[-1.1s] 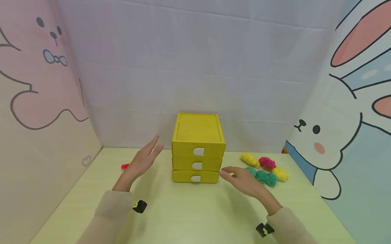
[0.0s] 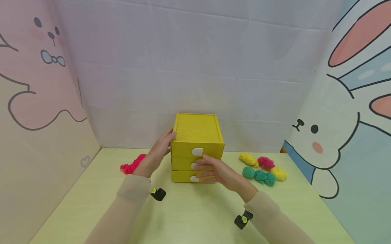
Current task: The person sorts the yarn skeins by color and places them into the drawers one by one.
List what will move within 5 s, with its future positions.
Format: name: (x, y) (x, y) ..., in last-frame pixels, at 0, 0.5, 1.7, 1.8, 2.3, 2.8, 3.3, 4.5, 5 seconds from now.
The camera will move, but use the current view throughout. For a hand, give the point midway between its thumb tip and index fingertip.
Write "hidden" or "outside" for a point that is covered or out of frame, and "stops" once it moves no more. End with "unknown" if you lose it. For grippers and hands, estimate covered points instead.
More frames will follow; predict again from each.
yellow top drawer with white handle: (197, 150) (197, 150) (197, 150) (197, 150) (197, 151) (197, 152) (197, 155) (198, 161) (198, 164)
right hand: (198, 160) (195, 158) (193, 152) (193, 152) (194, 153) (193, 155) (194, 160) (195, 172) (194, 178)

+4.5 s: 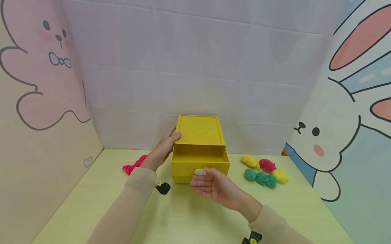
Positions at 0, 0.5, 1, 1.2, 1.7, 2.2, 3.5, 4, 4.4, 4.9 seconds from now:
teal oblong yarn skein: (266, 180) (266, 180) (266, 180) (266, 180) (266, 180) hidden (265, 180) (267, 180) (261, 167) (241, 150)
right hand: (197, 173) (196, 178) (197, 181) (198, 183) (217, 192) (250, 182) (261, 181) (262, 181) (256, 168) (236, 151)

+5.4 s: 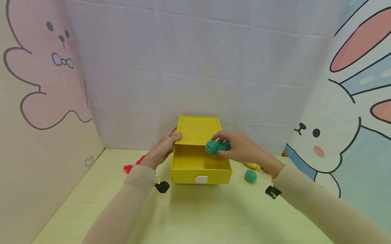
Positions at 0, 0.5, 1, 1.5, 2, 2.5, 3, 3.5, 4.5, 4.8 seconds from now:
teal oblong yarn skein: (218, 148) (203, 154) (194, 159) (187, 161) stops
right hand: (213, 148) (198, 154) (189, 159) (183, 161) (180, 163) (187, 160) (218, 149) (243, 157) (250, 171) (250, 173)

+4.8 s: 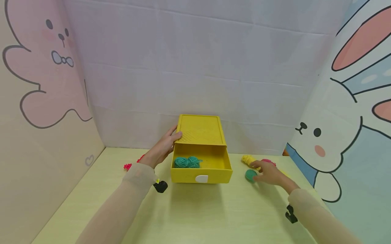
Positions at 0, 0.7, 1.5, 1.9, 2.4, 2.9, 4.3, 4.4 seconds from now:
teal round yarn ball: (251, 176) (251, 176) (248, 164) (241, 155) (225, 151) (214, 157) (211, 163) (211, 163)
right hand: (250, 172) (247, 177) (244, 166) (237, 156) (222, 152) (210, 159) (207, 161) (210, 158)

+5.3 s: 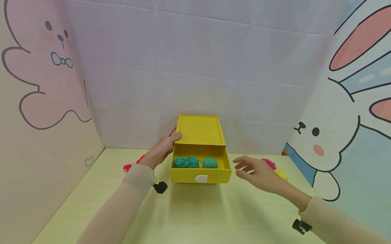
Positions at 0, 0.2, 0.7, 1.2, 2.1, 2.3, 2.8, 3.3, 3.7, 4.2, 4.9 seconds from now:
yellow top drawer with white handle: (201, 167) (201, 167) (201, 167) (201, 166) (200, 159) (200, 157) (200, 153) stops
right hand: (233, 169) (230, 178) (212, 192) (195, 182) (194, 167) (194, 162) (193, 156) (193, 154) (194, 155) (201, 164) (200, 171)

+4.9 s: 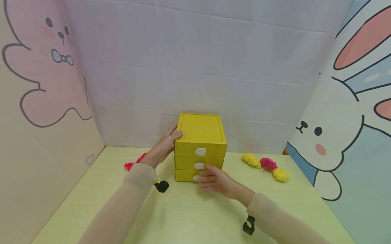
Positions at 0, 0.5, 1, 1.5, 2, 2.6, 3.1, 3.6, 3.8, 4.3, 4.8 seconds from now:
yellow middle drawer with white handle: (199, 164) (198, 165) (198, 164) (198, 165) (198, 168) (198, 172) (198, 175) (198, 178) stops
right hand: (201, 170) (195, 168) (194, 167) (194, 169) (195, 173) (194, 181) (194, 187) (193, 192) (193, 193) (196, 194) (223, 196)

